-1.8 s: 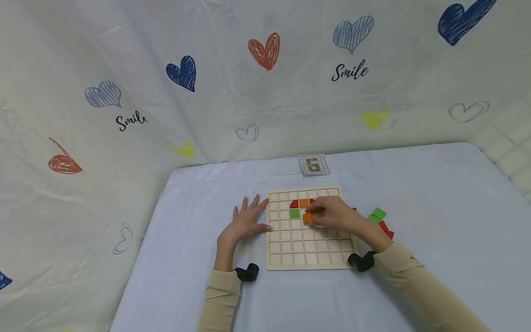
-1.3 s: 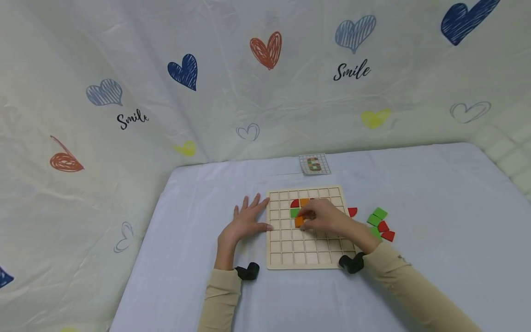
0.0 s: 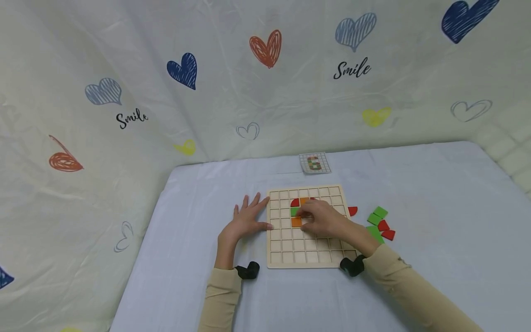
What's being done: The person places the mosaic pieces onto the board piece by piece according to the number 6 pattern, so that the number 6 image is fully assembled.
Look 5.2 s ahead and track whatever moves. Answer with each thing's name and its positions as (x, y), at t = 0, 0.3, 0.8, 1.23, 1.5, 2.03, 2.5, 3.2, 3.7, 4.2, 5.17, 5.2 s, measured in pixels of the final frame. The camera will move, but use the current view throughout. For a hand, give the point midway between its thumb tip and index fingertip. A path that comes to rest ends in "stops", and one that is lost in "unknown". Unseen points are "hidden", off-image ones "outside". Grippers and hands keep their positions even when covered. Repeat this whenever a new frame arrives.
green square tile: (381, 212) (381, 212) (381, 212) (381, 212) (381, 212) (381, 212) (382, 213) (384, 213) (378, 210) (370, 208) (350, 211) (349, 211)
right hand: (307, 224) (314, 222) (332, 223) (346, 223) (357, 220) (381, 216) (388, 216) (387, 216) (385, 212) (380, 209) (359, 212) (358, 213)

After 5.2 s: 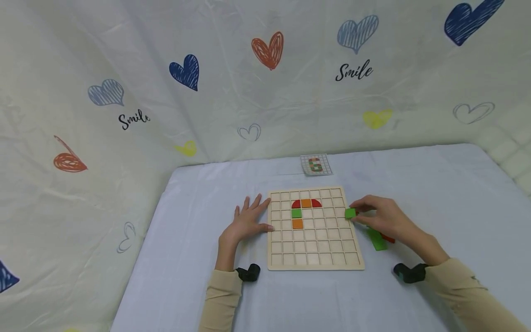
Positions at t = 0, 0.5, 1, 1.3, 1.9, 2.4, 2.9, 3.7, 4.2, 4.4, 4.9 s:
green square tile: (350, 213) (338, 214) (326, 218) (321, 218) (310, 221) stops
right hand: (359, 215) (347, 217) (334, 220) (329, 221) (318, 223) (317, 224) (319, 224) (348, 219) (361, 214) stops

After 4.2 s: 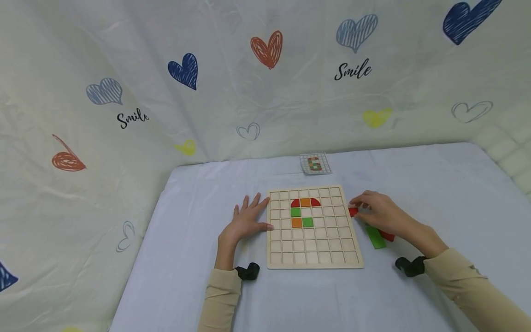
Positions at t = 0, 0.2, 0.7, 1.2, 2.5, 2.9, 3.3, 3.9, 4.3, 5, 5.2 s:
red quarter-circle tile: (353, 211) (353, 212) (354, 211) (354, 209) (337, 212) (327, 218) (322, 220) stops
right hand: (360, 213) (360, 214) (360, 214) (359, 213) (342, 215) (331, 221) (324, 223) (326, 221) (330, 220) (362, 215) (370, 217)

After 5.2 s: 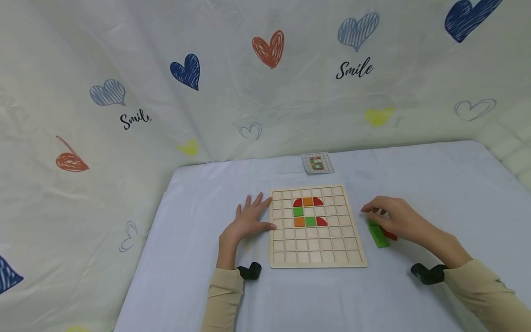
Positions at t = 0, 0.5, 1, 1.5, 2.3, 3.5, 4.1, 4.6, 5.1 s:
green square tile: (373, 220) (372, 219) (373, 220) (372, 218) (367, 217) (343, 224) (327, 229) (323, 231) (324, 232)
right hand: (373, 216) (378, 220) (377, 222) (375, 220) (376, 218) (352, 227) (334, 231) (331, 234) (331, 234)

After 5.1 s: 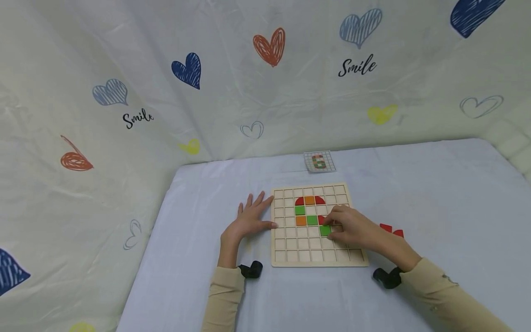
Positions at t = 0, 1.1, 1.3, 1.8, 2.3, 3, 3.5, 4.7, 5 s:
red quarter-circle tile: (386, 227) (386, 227) (386, 227) (385, 226) (385, 227) (382, 224) (375, 222) (338, 235) (331, 238)
right hand: (333, 233) (367, 233) (373, 233) (390, 229) (393, 232) (388, 230) (378, 228) (344, 237) (336, 240)

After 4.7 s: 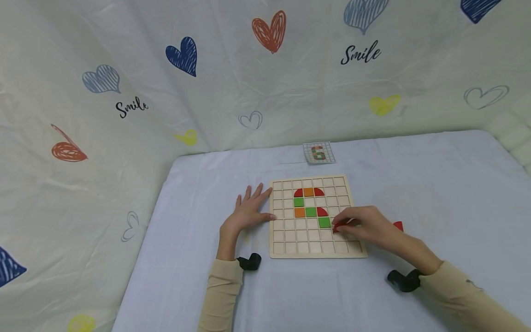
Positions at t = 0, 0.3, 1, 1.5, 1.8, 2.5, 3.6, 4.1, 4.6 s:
red quarter-circle tile: (338, 228) (330, 231) (326, 234) stops
green square tile: (374, 223) (374, 223) (374, 223) (374, 223) (374, 223) (374, 223) (373, 222) (367, 220) (356, 221)
right hand: (344, 230) (336, 233) (334, 235) (335, 234) (346, 233) (375, 228) (375, 226) (375, 224) (363, 225)

